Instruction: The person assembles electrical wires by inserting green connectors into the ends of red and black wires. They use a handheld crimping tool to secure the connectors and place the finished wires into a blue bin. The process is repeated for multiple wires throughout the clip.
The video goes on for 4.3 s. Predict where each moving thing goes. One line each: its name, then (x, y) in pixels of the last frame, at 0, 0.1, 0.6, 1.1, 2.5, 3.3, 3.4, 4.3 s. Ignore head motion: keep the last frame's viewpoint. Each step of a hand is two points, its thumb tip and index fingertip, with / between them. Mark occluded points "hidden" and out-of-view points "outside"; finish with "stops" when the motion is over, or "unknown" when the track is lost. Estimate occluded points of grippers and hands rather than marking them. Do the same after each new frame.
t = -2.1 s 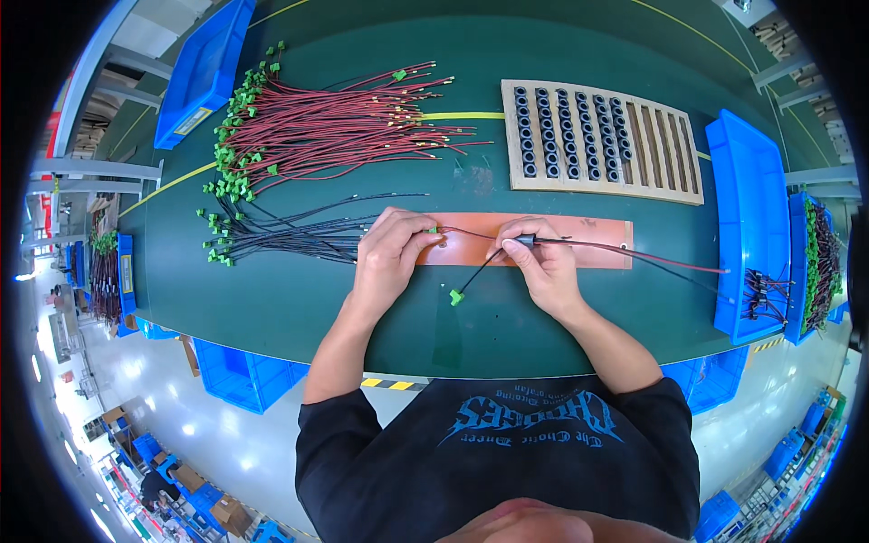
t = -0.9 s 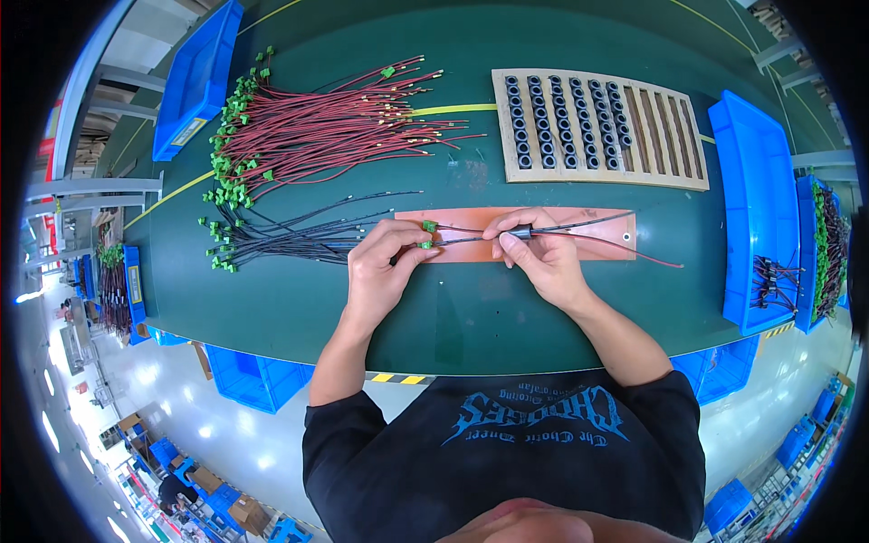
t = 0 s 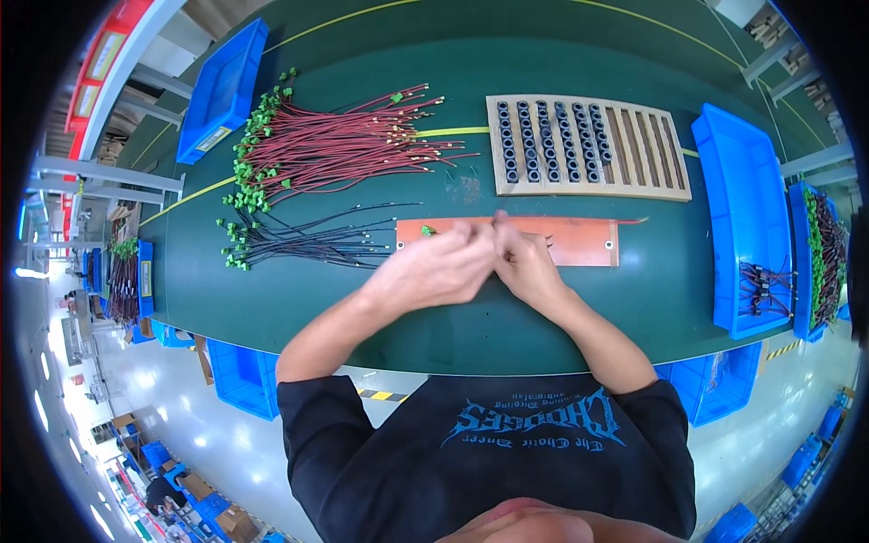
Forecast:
red and black wire pair with ferrite core and green connectors: (505, 248) (494, 241) (495, 238) (492, 256) (538, 227) (536, 229) (535, 228) (555, 226)
left hand: (469, 254)/(496, 232) (447, 235)/(467, 203) (463, 203)/(468, 186) (483, 211)/(487, 199) (520, 234)/(520, 228) (518, 237)/(511, 236) (518, 239)/(512, 237) (549, 234)/(552, 232)
right hand: (477, 251)/(479, 237) (474, 248)/(478, 236) (479, 247)/(479, 233) (495, 264)/(497, 246) (549, 222)/(561, 222) (556, 231)/(554, 210) (554, 228)/(551, 219) (581, 217)/(578, 214)

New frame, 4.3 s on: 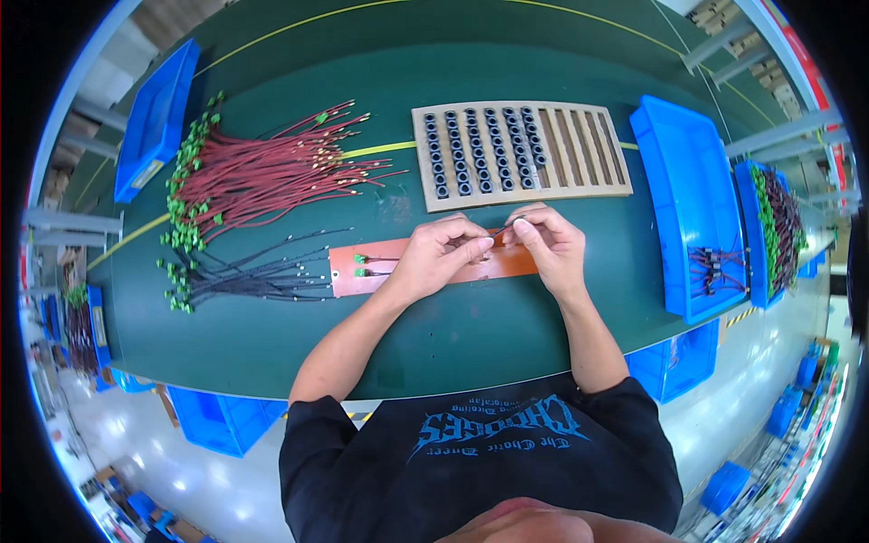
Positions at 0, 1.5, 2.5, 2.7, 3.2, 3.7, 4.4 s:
red and black wire pair with ferrite core and green connectors: (492, 238) (477, 241) (478, 243) (478, 244) (469, 246) (464, 258) (459, 259)
left hand: (485, 246)/(489, 243) (473, 243)/(479, 240) (480, 245)/(484, 246) (479, 248)/(484, 248) (476, 250)/(481, 246) (453, 271)/(458, 259) (461, 269)/(454, 260)
right hand: (518, 226)/(514, 222) (505, 227)/(499, 230) (498, 231)/(488, 230) (499, 231)/(488, 231) (492, 236)/(490, 239) (503, 243)/(504, 244) (497, 253)/(511, 253)

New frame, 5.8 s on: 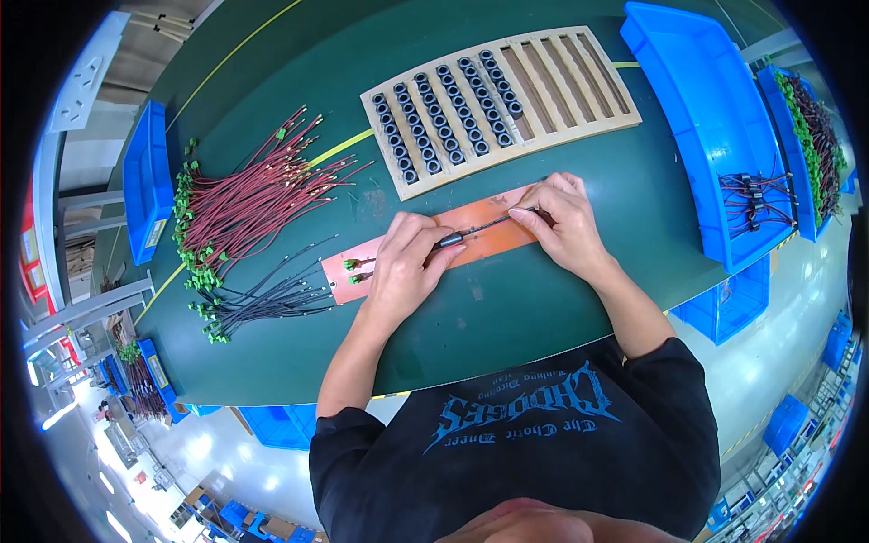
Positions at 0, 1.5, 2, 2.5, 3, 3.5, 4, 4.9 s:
red and black wire pair with ferrite core and green connectors: (449, 240) (458, 239) (461, 235) (460, 237) (473, 226) (475, 232) (409, 264) (456, 263)
left hand: (458, 248)/(450, 236) (508, 226)/(494, 230) (486, 214)/(483, 194) (463, 244)/(458, 227) (498, 215)/(494, 206) (512, 221)/(495, 232) (435, 265)/(431, 253) (452, 266)/(476, 221)
right hand: (515, 214)/(527, 214) (520, 203)/(534, 208) (525, 193)/(536, 199) (521, 196)/(532, 200) (522, 190)/(535, 196) (522, 195)/(533, 202) (481, 173)/(478, 183) (431, 94)/(452, 126)

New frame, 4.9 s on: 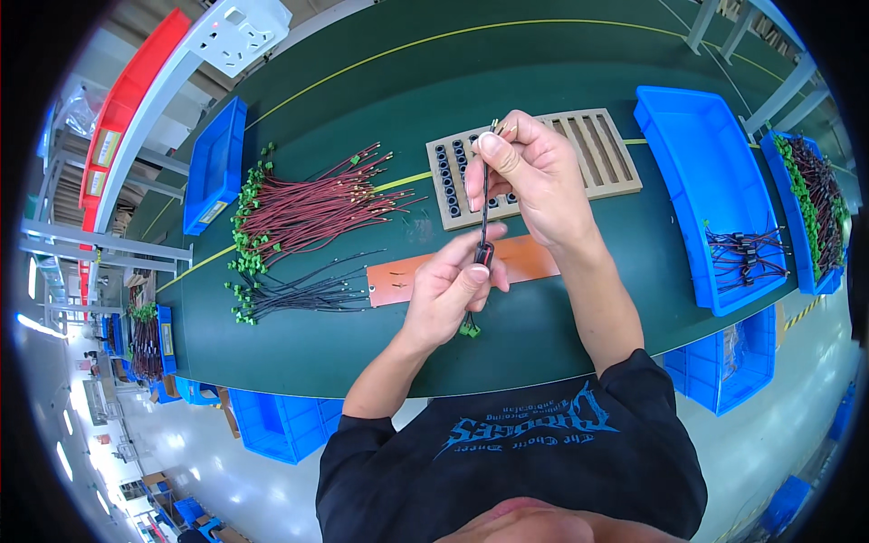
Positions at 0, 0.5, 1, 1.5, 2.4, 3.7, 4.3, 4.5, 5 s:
red and black wire pair with ferrite core and green connectors: (483, 254) (509, 217) (504, 241) (513, 255) (516, 271) (526, 300) (501, 290) (504, 294) (505, 297)
left hand: (480, 259)/(501, 238) (489, 262)/(514, 277) (502, 285)/(516, 298) (484, 289)/(516, 254) (523, 291)/(527, 292) (531, 311)/(539, 304) (505, 301)/(518, 301) (508, 301)/(520, 299) (511, 306)/(523, 296)
right hand: (484, 136)/(494, 158) (539, 98)/(526, 117) (499, 120)/(499, 140) (477, 141)/(475, 164) (512, 255)/(508, 262) (537, 232)/(525, 233) (553, 214)/(539, 224) (548, 221)/(535, 223) (535, 227)/(530, 224)

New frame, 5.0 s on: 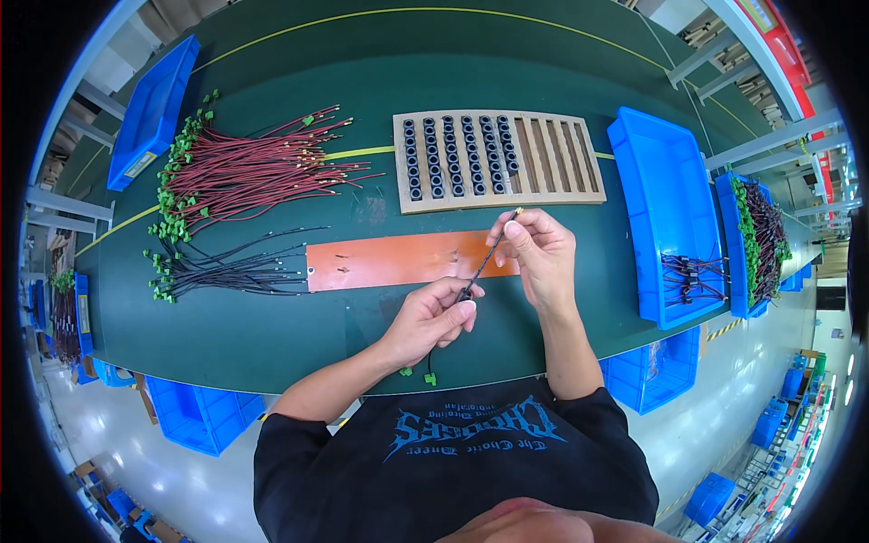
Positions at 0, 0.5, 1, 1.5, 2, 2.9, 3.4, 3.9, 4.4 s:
red and black wire pair with ferrite core and green connectors: (464, 295) (456, 290) (459, 302) (459, 305) (464, 298) (681, 266) (717, 267) (685, 271) hidden
left hand: (468, 304)/(480, 294) (463, 301)/(471, 290) (450, 277)/(478, 299) (452, 286)/(480, 301) (460, 299)/(480, 301) (467, 320)/(459, 283) (465, 319)/(469, 292) (467, 316)/(473, 300) (473, 319)/(476, 308)
right hand: (508, 225)/(501, 221) (501, 226)/(497, 220) (484, 243)/(471, 262) (484, 232)/(468, 248) (497, 227)/(490, 240) (701, 264)/(681, 256) (730, 262)/(716, 263) (680, 277)/(679, 264) (655, 225)/(654, 218)

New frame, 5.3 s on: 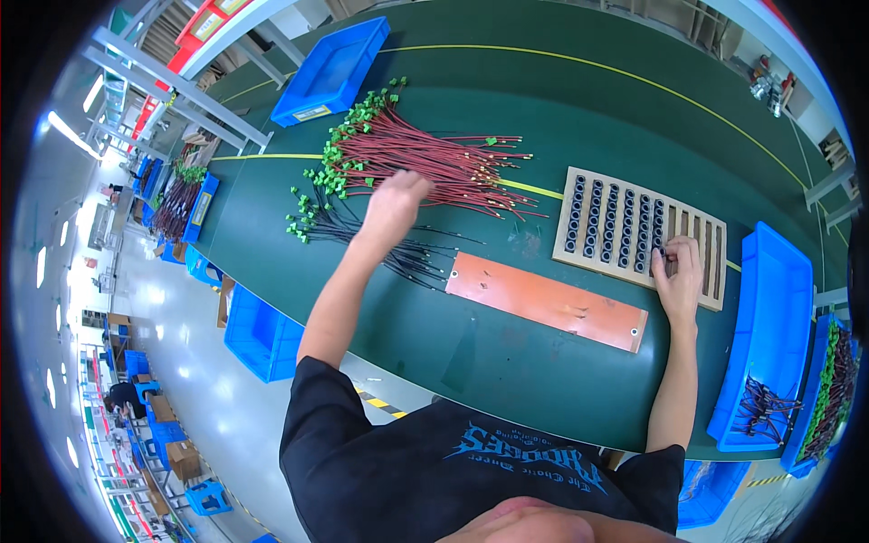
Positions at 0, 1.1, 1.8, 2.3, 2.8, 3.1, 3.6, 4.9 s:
black cylindrical ferrite core: (660, 251) (672, 256) (671, 255) (671, 255) (676, 251) (684, 248) (625, 304) (605, 307)
red and black wire pair with green connectors: hidden (337, 160) (380, 214) (298, 170) (253, 112) (326, 151) (513, 310) (506, 300)
left hand: (423, 199)/(431, 191) (329, 157)/(334, 149) (414, 219)/(415, 216) (288, 146)/(289, 142) (221, 92)/(227, 81) (345, 129)/(350, 129) (534, 322)/(534, 315) (549, 316)/(552, 309)

